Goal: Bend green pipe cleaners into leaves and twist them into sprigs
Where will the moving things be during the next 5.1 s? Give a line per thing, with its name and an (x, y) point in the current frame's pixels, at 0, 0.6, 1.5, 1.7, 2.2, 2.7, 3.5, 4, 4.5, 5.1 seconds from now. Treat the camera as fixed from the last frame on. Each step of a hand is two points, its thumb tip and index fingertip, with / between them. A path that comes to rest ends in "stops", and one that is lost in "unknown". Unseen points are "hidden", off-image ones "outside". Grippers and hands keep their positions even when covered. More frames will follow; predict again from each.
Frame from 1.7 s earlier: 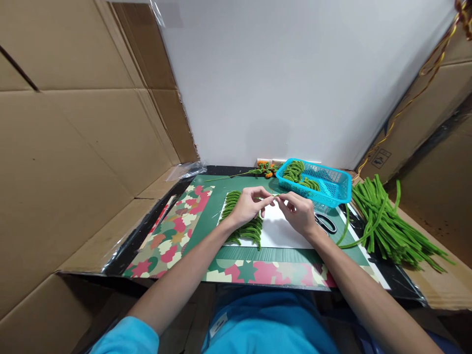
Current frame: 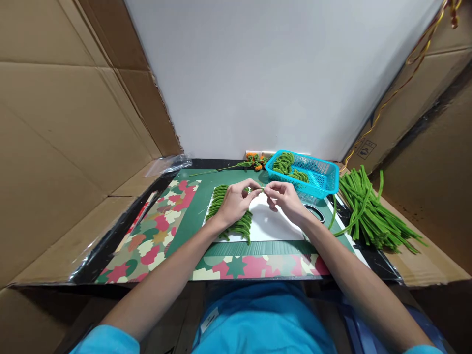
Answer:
right hand: (264, 186)/(265, 196) (267, 193)/(263, 194) (265, 190)/(261, 193) (265, 191)/(261, 193) (264, 195)/(262, 195) (262, 195)/(260, 200) (262, 194)/(258, 195) (263, 195)/(261, 197) (262, 195)/(261, 202) (260, 189)/(263, 199)

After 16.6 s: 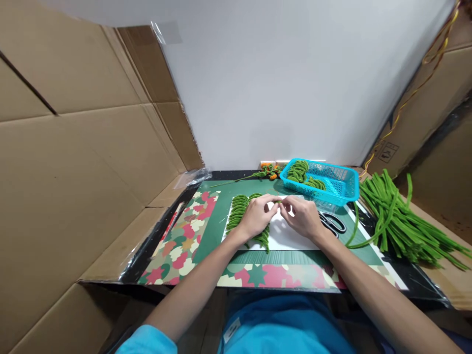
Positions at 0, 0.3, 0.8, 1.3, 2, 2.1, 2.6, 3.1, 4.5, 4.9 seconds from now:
left hand: (279, 205)/(285, 202) (279, 205)/(286, 201) (278, 205)/(286, 201) (279, 205)/(286, 202) (279, 206)/(286, 205) (278, 207)/(286, 205) (276, 208)/(280, 206) (277, 207)/(275, 218) stops
right hand: (282, 204)/(284, 210) (282, 204)/(283, 209) (282, 205)/(284, 211) (282, 207)/(284, 211) (283, 206)/(285, 211) (284, 206)/(284, 210) (284, 207)/(283, 211) (282, 206)/(280, 209) (279, 213)/(281, 216) (279, 215)/(282, 217)

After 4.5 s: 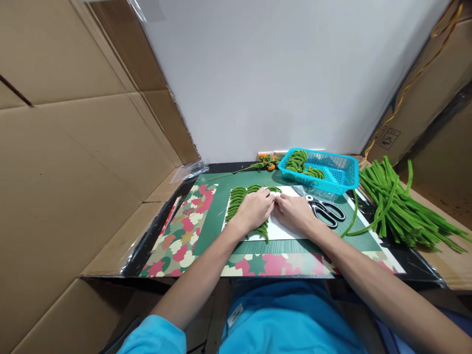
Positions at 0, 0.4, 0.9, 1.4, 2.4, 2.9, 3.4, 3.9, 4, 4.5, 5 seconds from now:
short bent green pipe cleaner piece: (275, 199) (276, 199) (276, 200) hidden hidden (278, 212) (280, 220) (280, 215) (279, 214) (269, 199) (270, 201)
left hand: (273, 202)/(272, 205) (274, 204)/(272, 207) (274, 203)/(271, 205) (272, 207)/(273, 205) (274, 200)/(273, 203) (276, 215)/(268, 222) (275, 222)/(273, 224) (272, 215)/(275, 209) (271, 212)/(273, 206) (262, 196)/(264, 200) (261, 196)/(264, 200)
right hand: (276, 204)/(278, 206) (277, 205)/(279, 207) (276, 205)/(279, 207) (280, 204)/(282, 204) (283, 198)/(285, 204) (280, 208)/(287, 220) (280, 212)/(282, 223) (278, 211)/(285, 221) (277, 211)/(284, 220) (272, 205)/(263, 203) (295, 181)/(271, 184)

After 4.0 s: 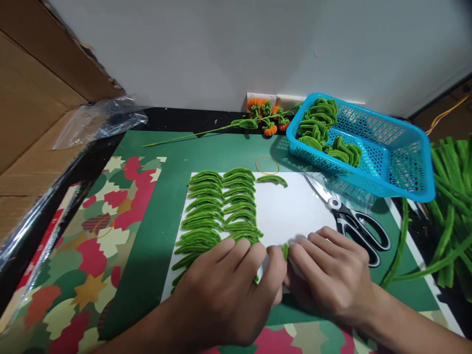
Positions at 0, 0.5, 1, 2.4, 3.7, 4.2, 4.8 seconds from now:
short bent green pipe cleaner piece: (285, 251) (269, 227) (270, 226) (279, 234) (280, 213) stops
long green pipe cleaner: (403, 239) (403, 239) (403, 239) (403, 239) (403, 239) (389, 245) outside
left hand: (276, 270)/(280, 252) (258, 237)/(259, 235) (254, 231)/(260, 235) (268, 241)/(269, 246) (260, 248)/(272, 257) (267, 276)/(271, 288) (258, 281)/(285, 288)
right hand: (286, 258)/(295, 270) (293, 302)/(259, 254) (330, 191)/(278, 195) (281, 243)/(275, 231) (424, 218)/(424, 215) (390, 210)/(396, 214) outside

